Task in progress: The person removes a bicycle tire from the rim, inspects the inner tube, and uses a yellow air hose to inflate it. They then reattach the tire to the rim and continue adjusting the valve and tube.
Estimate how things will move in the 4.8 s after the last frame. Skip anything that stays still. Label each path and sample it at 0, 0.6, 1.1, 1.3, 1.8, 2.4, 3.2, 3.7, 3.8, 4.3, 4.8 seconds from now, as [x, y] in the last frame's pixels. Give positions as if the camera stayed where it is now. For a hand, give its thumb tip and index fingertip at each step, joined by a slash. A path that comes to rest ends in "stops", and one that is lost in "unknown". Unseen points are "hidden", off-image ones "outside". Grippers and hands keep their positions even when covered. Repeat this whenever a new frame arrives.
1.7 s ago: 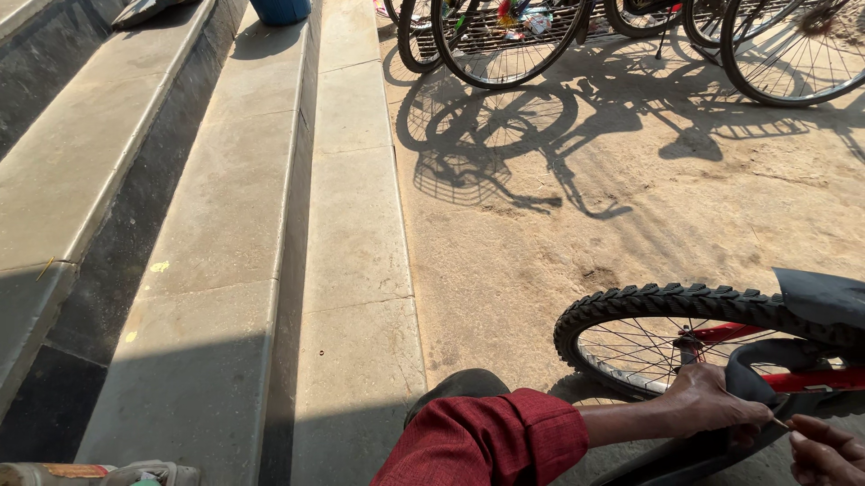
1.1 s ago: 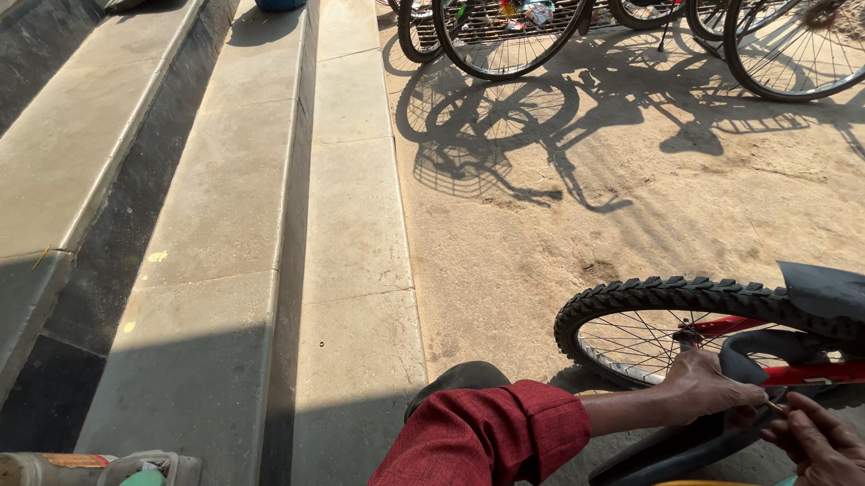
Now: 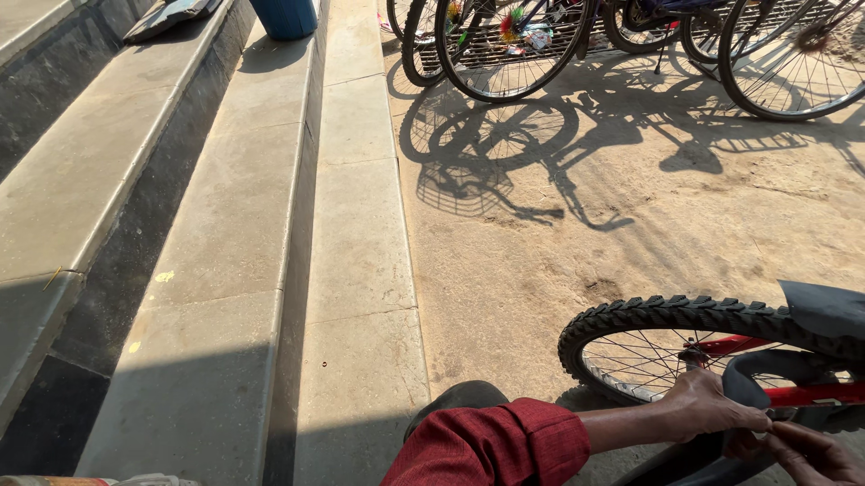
black rubber inner tube: [743, 387] [752, 391] [756, 400] [755, 397] [745, 395] [744, 393] [737, 398] [745, 401] [743, 406] [736, 399] [735, 402]
left hand: [764, 421]/[756, 425] [775, 421]/[759, 430] [780, 435]/[776, 433] [773, 434]/[775, 426] [767, 432]/[773, 419] [770, 434]/[774, 418] [758, 433]/[757, 435] [762, 440]/[754, 441] [760, 440]/[753, 441] [758, 435]/[757, 437] [752, 437]/[746, 436]
right hand: [771, 430]/[766, 416] [792, 429]/[775, 431] [815, 443]/[788, 444] [794, 448]/[807, 431] [789, 438]/[822, 414] [786, 441]/[791, 427] [780, 448]/[777, 436] [782, 441]/[782, 429] [778, 435]/[769, 426] [776, 431]/[775, 415] [776, 439]/[773, 441]

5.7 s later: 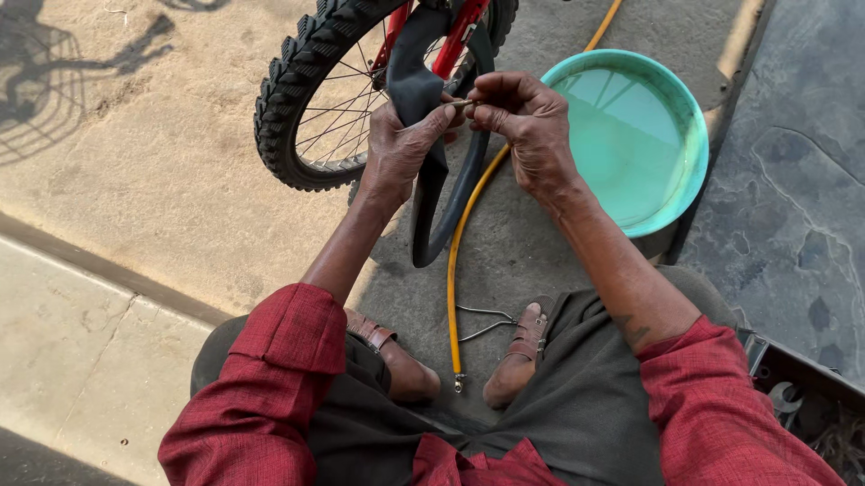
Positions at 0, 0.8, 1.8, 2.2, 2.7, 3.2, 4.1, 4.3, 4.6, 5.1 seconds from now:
black rubber inner tube: [414, 94] [421, 95] [425, 98] [426, 101] [417, 92] [411, 97] [406, 97] [405, 93] [390, 107] [268, 62]
left hand: [452, 109]/[451, 102] [460, 118]/[453, 94] [462, 118]/[455, 103] [461, 120]/[456, 99] [446, 115]/[450, 119] [443, 115]/[446, 120] [438, 111]/[442, 105] [435, 114]/[439, 108] [416, 130]/[422, 123] [316, 88]/[321, 76]
right hand: [477, 107]/[480, 80] [482, 105]/[475, 95] [474, 100]/[473, 65] [472, 99]/[463, 80] [465, 120]/[464, 75] [462, 102]/[454, 91] [474, 99]/[472, 93] [480, 89]/[477, 94] [500, 96]/[487, 84] [454, 76]/[451, 68]

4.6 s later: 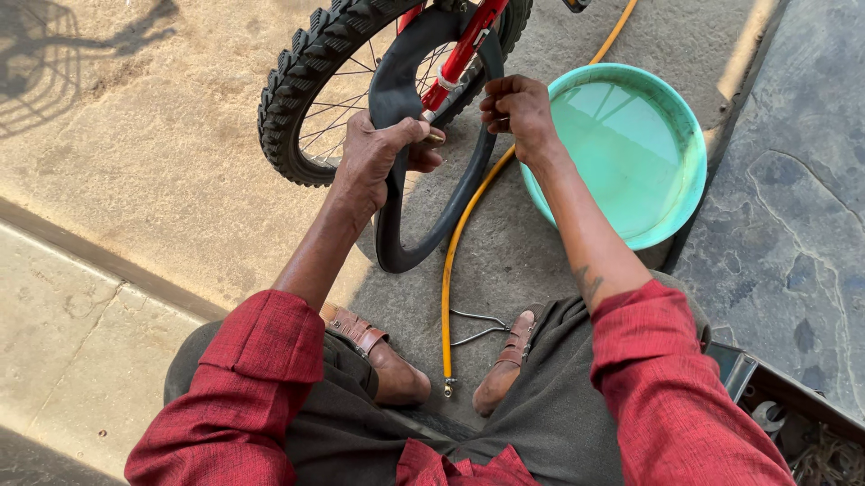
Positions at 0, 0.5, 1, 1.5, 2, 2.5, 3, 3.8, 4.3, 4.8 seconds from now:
black rubber inner tube: [395, 105] [276, 52] [367, 99] [410, 118] [407, 120] [386, 111] [397, 114] [404, 118] [415, 122] [413, 122]
small brass valve nut: hidden hidden hidden hidden hidden [482, 111] [467, 112] [456, 117] hidden hidden
left hand: [420, 130]/[426, 123] [325, 81]/[330, 70] [415, 123]/[423, 104] [458, 154]/[455, 126] [453, 144]/[448, 128] [436, 131]/[433, 114] [443, 138]/[437, 104] [448, 140]/[437, 101] [453, 143]/[445, 106] [453, 142]/[444, 107]
right hand: [503, 101]/[490, 88] [456, 77]/[454, 69] [538, 7]/[535, 10] [480, 127]/[472, 124] [477, 124]/[472, 123] [493, 113]/[481, 89] [477, 115]/[473, 100] [463, 121]/[458, 106] [466, 102]/[455, 129] [460, 114]/[460, 90]

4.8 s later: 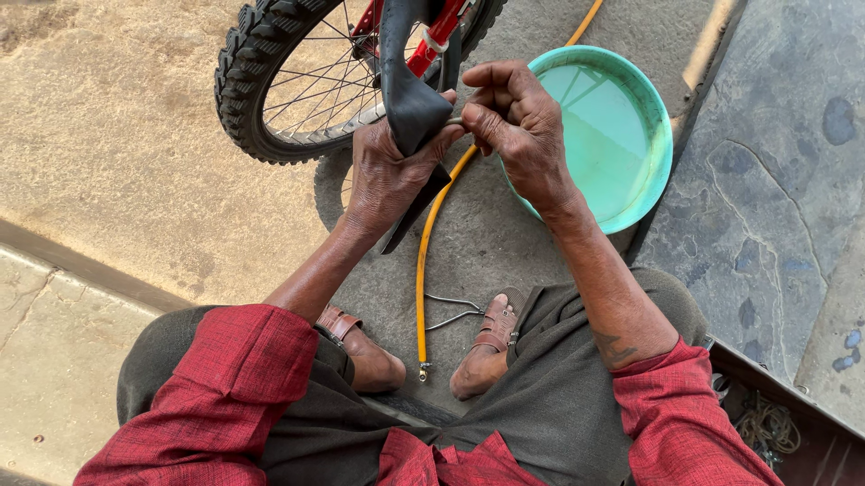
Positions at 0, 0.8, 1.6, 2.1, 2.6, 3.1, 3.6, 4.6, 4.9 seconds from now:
right hand: [469, 107]/[469, 80] [465, 118]/[465, 73] [464, 121]/[483, 52] [465, 115]/[457, 106] [465, 123]/[466, 91] [483, 105]/[472, 90] [473, 113]/[470, 94] [464, 118]/[460, 106] [464, 113]/[462, 114]

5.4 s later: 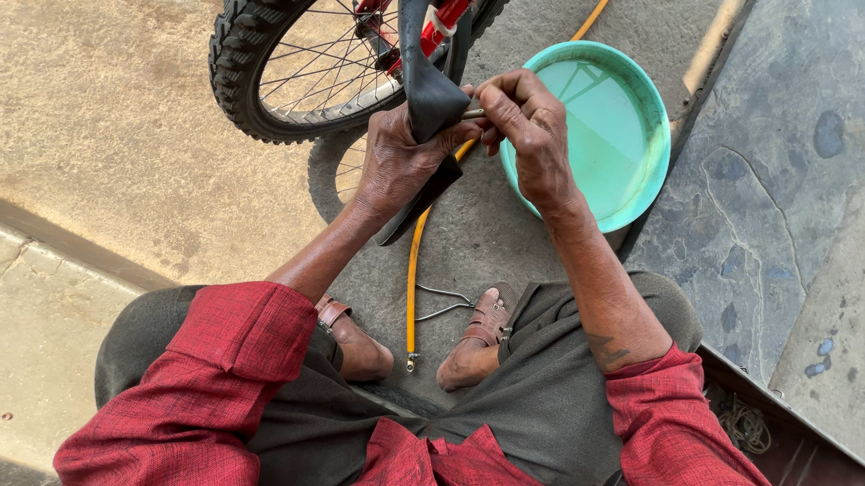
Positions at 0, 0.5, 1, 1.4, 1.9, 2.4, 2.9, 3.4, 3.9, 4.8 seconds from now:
black rubber inner tube: [434, 100] [440, 103] [432, 98] [426, 94] [430, 95] [435, 125] [431, 131] stops
left hand: [474, 137]/[471, 98] [473, 139]/[470, 109] [470, 138]/[469, 101] [464, 131]/[463, 96] [467, 129]/[465, 113] [455, 162]/[452, 146] [463, 152]/[458, 139] [466, 156]/[457, 143] [465, 151]/[458, 138] [464, 155]/[460, 136]
right hand: [491, 92]/[480, 97] [487, 89]/[477, 82] [483, 103]/[482, 68] [481, 101]/[477, 78] [472, 110]/[471, 111] [487, 136]/[484, 138] [489, 126]/[476, 155] [477, 149]/[478, 131] [482, 138]/[481, 128] [485, 140]/[486, 120]

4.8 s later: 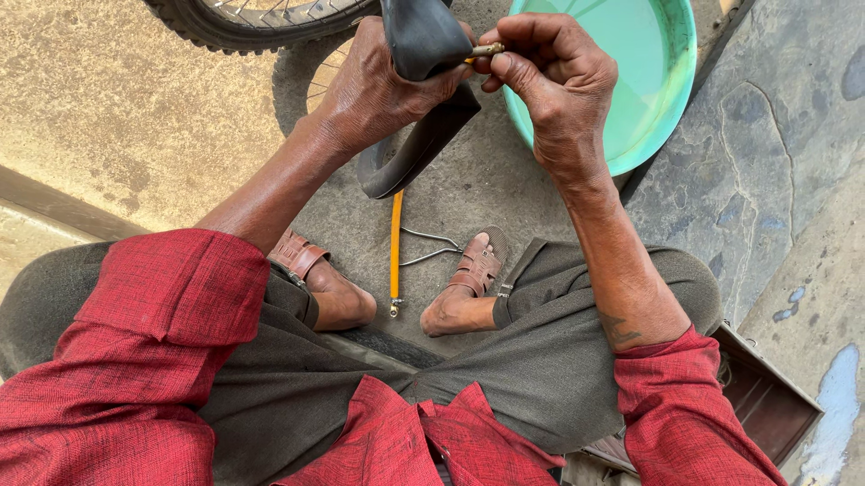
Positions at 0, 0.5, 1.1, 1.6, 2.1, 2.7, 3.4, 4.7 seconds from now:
black rubber inner tube: [424, 40] [429, 41] [432, 43] [428, 42] [427, 43] [421, 36] [430, 43] [401, 19]
left hand: [470, 76]/[467, 49] [471, 73]/[463, 53] [472, 78]/[458, 66] [472, 77]/[452, 71] [469, 82]/[452, 74] [467, 76]/[453, 69] [474, 76]/[457, 63] [461, 74]/[467, 41]
right hand: [501, 57]/[505, 30] [503, 53]/[499, 38] [503, 39]/[495, 58] [513, 38]/[486, 57] [495, 46]/[487, 64] [481, 66]/[481, 63] [508, 53]/[492, 66] [535, 45]/[526, 33]

